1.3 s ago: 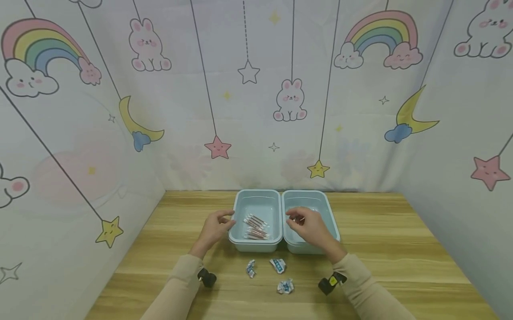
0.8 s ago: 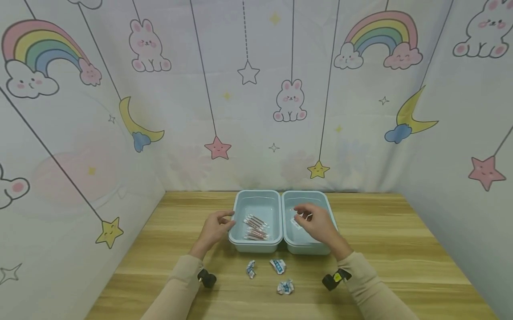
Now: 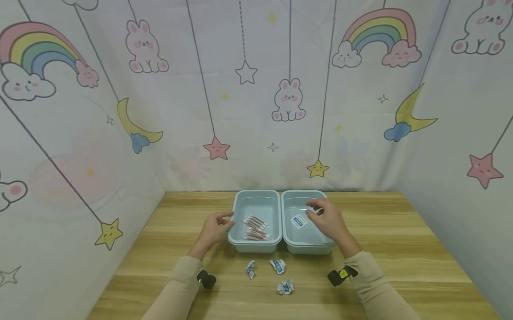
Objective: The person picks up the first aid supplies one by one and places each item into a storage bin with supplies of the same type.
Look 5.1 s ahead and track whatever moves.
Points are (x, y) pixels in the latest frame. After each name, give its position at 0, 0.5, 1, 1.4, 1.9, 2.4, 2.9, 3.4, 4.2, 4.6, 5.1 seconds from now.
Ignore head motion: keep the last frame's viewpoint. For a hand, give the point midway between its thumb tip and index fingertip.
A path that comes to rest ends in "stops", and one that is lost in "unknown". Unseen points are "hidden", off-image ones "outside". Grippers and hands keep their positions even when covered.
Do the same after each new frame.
left hand: (230, 217) (230, 217) (230, 217) (230, 217) (230, 217) (230, 217) (230, 216) (227, 217) (246, 222) (256, 231) (265, 243)
right hand: (301, 207) (307, 205) (313, 206) (317, 208) (322, 212) stops

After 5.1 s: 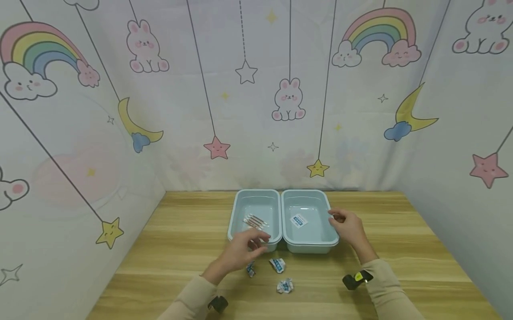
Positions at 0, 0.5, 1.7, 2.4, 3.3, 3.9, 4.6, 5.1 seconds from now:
crumpled white and blue wipe packet: (285, 286) (285, 286) (285, 286) (287, 286) (286, 287) (288, 282) (290, 275) (291, 263)
left hand: (265, 242) (273, 254) (282, 276) (282, 283) (280, 283) (282, 277) (285, 272) (286, 261)

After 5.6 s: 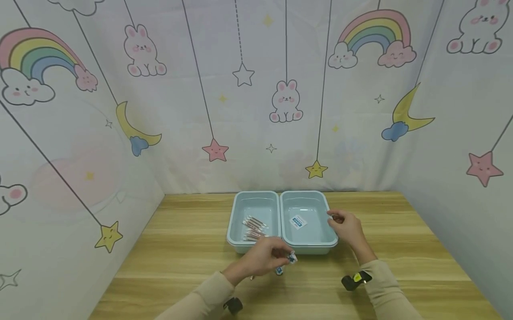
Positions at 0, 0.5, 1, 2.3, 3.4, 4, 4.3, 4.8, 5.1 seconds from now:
crumpled white and blue wipe packet: (292, 258) (290, 252) (289, 247) (287, 234) (289, 227) (305, 238) stops
left hand: (286, 256) (285, 250) (284, 245) (282, 233) (285, 225) (286, 226) (285, 225) (284, 228) (284, 231)

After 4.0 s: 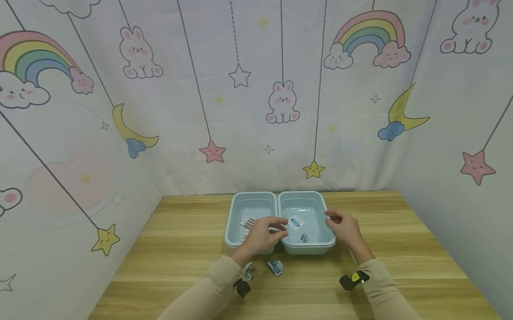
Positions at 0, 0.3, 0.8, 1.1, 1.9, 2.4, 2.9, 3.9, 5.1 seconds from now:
left hand: (283, 226) (283, 226) (282, 228) (282, 231) (277, 244) (275, 250) (274, 255) (274, 261) (272, 271)

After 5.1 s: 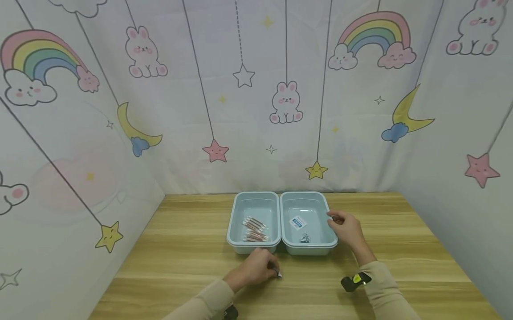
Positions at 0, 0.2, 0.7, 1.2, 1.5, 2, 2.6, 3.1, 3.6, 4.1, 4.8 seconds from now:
crumpled white and blue wipe packet: (278, 273) (279, 273) (280, 272) (280, 271) (282, 269) (284, 267) (287, 258) (289, 246) (292, 240) (294, 236) (299, 240)
left hand: (273, 271) (273, 271) (273, 269) (274, 267) (276, 266) (278, 264) (280, 255) (283, 245) (286, 237) (288, 234) (290, 228)

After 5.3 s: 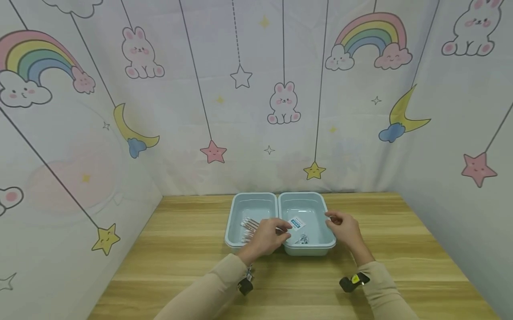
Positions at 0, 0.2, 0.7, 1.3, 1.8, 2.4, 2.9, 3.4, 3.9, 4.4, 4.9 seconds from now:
tightly crumpled white and blue wipe packet: (249, 273) (249, 273) (249, 273) (249, 273) (249, 273) (249, 273) (249, 273) (250, 272) (253, 276) (255, 276) (260, 272)
left hand: (286, 230) (285, 231) (279, 237) (259, 253) (247, 258) (246, 264) (245, 266) (246, 269) (246, 273) (249, 273) (252, 270)

